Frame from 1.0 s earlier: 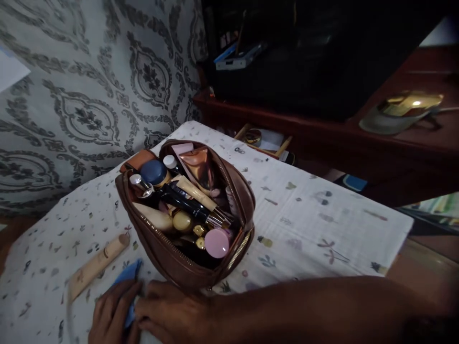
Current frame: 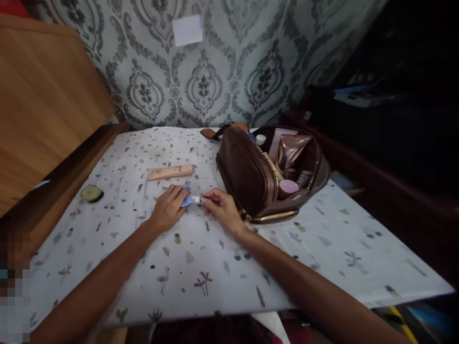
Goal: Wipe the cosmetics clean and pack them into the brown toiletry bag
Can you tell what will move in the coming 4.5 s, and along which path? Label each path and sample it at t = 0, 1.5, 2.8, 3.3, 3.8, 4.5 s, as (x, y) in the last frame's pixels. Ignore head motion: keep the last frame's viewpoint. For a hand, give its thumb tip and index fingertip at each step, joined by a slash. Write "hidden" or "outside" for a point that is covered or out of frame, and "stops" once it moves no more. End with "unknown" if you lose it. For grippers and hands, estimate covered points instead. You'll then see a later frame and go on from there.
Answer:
blue cleaning cloth: (186, 199) (186, 205) (183, 206) (189, 219) (184, 210) (181, 217)
small white tube with black cap: (196, 200) (195, 203) (197, 201) (207, 200) (204, 221) (205, 226)
left hand: (188, 201)/(189, 196) (188, 202)/(188, 201) (186, 206)/(190, 201) (197, 207)/(188, 217) (191, 199)/(193, 194) (189, 202)/(189, 206)
right hand: (199, 197)/(203, 200) (201, 208)/(202, 203) (204, 200)/(209, 206) (205, 200)/(200, 202) (195, 214)/(202, 220) (199, 212)/(198, 225)

